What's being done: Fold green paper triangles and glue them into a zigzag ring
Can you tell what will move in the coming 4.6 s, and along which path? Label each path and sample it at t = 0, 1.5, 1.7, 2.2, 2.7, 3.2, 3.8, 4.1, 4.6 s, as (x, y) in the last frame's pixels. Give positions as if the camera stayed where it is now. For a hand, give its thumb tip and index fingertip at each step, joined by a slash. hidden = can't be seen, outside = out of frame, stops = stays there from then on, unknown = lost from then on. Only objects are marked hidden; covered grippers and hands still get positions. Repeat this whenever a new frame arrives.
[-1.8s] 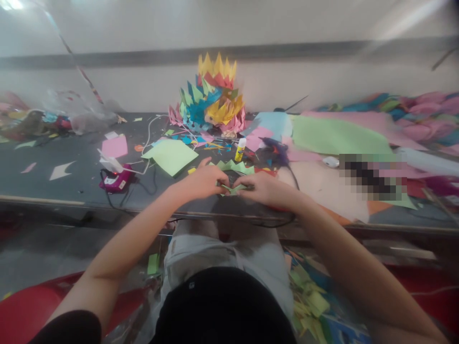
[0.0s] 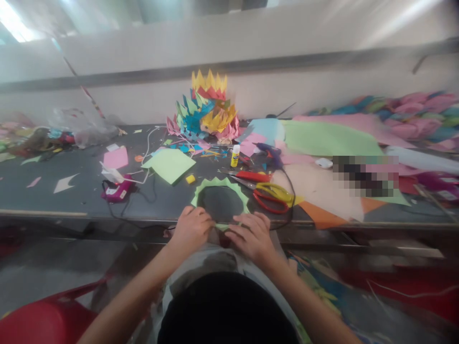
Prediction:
green paper zigzag ring: (221, 203) (197, 177) (209, 178) (207, 179) (208, 178) (212, 177) (212, 180) (212, 179) (203, 172)
left hand: (209, 221)/(214, 225) (195, 194)/(194, 197) (205, 201)/(204, 203) (202, 194)/(203, 197) (204, 192)/(204, 194) (208, 192)/(208, 193) (209, 193)/(209, 194) (211, 195)/(210, 195) (202, 187)/(203, 188)
right hand: (231, 230)/(229, 227) (311, 226)/(314, 232) (315, 227)/(315, 230) (312, 225)/(325, 218) (299, 228)/(300, 225) (244, 210)/(243, 204) (219, 188)/(225, 184) (219, 191)/(224, 182) unknown

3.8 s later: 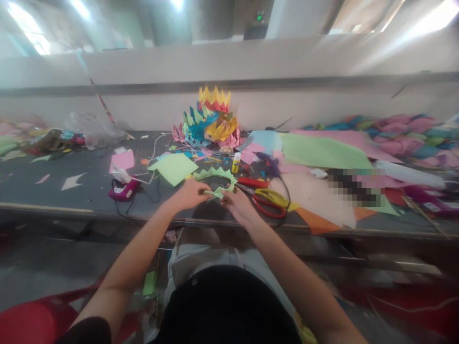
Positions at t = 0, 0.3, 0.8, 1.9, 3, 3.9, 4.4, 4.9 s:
green paper zigzag ring: (214, 183) (214, 182) (206, 175) (214, 176) (217, 178) (216, 176) stops
yellow and white glue stick: (236, 162) (236, 162) (236, 162) (236, 162) (236, 162) (234, 158) stops

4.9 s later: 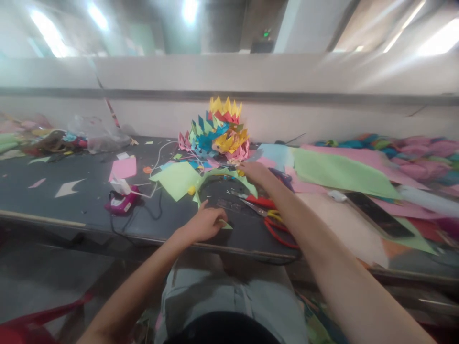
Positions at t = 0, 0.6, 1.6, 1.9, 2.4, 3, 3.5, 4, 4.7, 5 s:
yellow and white glue stick: (241, 172) (272, 171) (239, 213) (237, 212) (236, 213) (250, 209) (244, 212) (237, 218) (289, 171) (240, 176)
left hand: (222, 223)/(224, 224) (226, 220)/(230, 219) (226, 218)/(229, 219) (224, 218)/(227, 218) (223, 218)/(227, 218) (225, 221)/(227, 217) (226, 230)/(228, 232) (227, 237)/(225, 238) (226, 237)/(228, 229) (224, 228)/(229, 228)
right hand: (243, 173)/(238, 168) (277, 166)/(272, 171) (232, 216)/(238, 215) (231, 217)/(236, 215) (229, 217)/(232, 213) (245, 205)/(246, 203) (238, 211)/(240, 207) (230, 223)/(233, 219) (276, 182)/(282, 163) (241, 187)/(233, 175)

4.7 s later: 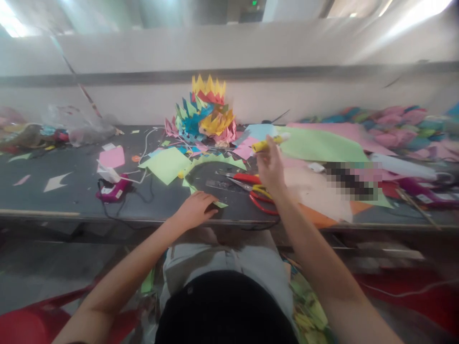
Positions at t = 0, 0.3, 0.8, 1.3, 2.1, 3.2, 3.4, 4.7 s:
green paper zigzag ring: (211, 174) (210, 174) (208, 172) (211, 168) (215, 159) (210, 190) stops
yellow and white glue stick: (268, 143) (227, 155) (221, 160) stops
left hand: (216, 211)/(217, 204) (214, 204)/(218, 204) (214, 197)/(217, 198) (213, 193)/(216, 194) (204, 180)/(208, 179) (212, 205)/(212, 207) stops
right hand: (258, 156)/(262, 137) (228, 166)/(221, 156) (222, 172)/(217, 164) (259, 162)/(249, 160) (255, 149)/(247, 152) (227, 203)/(223, 203) (226, 201)/(223, 202) (223, 197)/(221, 199)

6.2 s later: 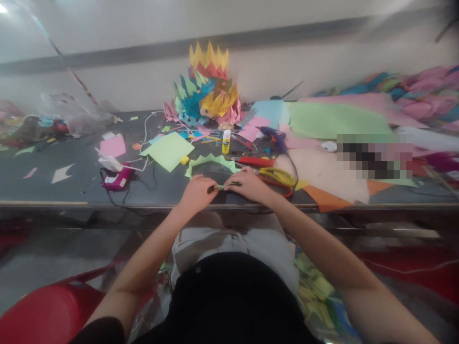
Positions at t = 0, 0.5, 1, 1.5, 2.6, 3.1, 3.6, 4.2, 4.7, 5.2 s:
green paper zigzag ring: (213, 171) (212, 170) (212, 169) (212, 168) (212, 149) (215, 166) (216, 167) (211, 145) (203, 164) (204, 164)
left hand: (218, 188)/(216, 192) (218, 185)/(217, 189) (218, 183)/(218, 187) (218, 182)/(217, 186) (215, 170)/(212, 177) (216, 172)/(208, 181) (217, 172)/(211, 182) (205, 165)/(211, 167) (212, 181)/(212, 180) (214, 179)/(213, 180)
right hand: (224, 186)/(224, 189) (224, 183)/(224, 186) (225, 181)/(224, 185) (224, 180)/(225, 183) (226, 162)/(226, 171) (223, 173)/(224, 180) (222, 172)/(225, 180) (222, 162)/(219, 162) (253, 171)/(247, 168) (263, 169)/(262, 175)

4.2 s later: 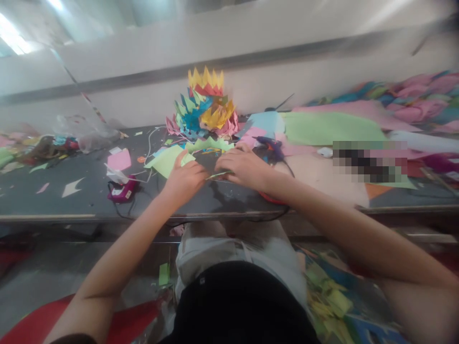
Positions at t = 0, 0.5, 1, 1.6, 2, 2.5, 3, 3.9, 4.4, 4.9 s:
green paper zigzag ring: (210, 157) (204, 174) (205, 174) (193, 167) stops
left hand: (206, 176)/(211, 177) (213, 190)/(213, 189) (215, 188)/(214, 189) (201, 175)/(203, 173) (201, 177)/(204, 174) stops
right hand: (221, 172)/(218, 172) (251, 180)/(246, 177) (260, 177)/(261, 183) (259, 179)/(260, 180) (260, 177)/(260, 182) (252, 193)/(239, 191) (251, 192)/(240, 191) (252, 194)/(239, 195) (257, 193)/(246, 198) (257, 193)/(242, 195)

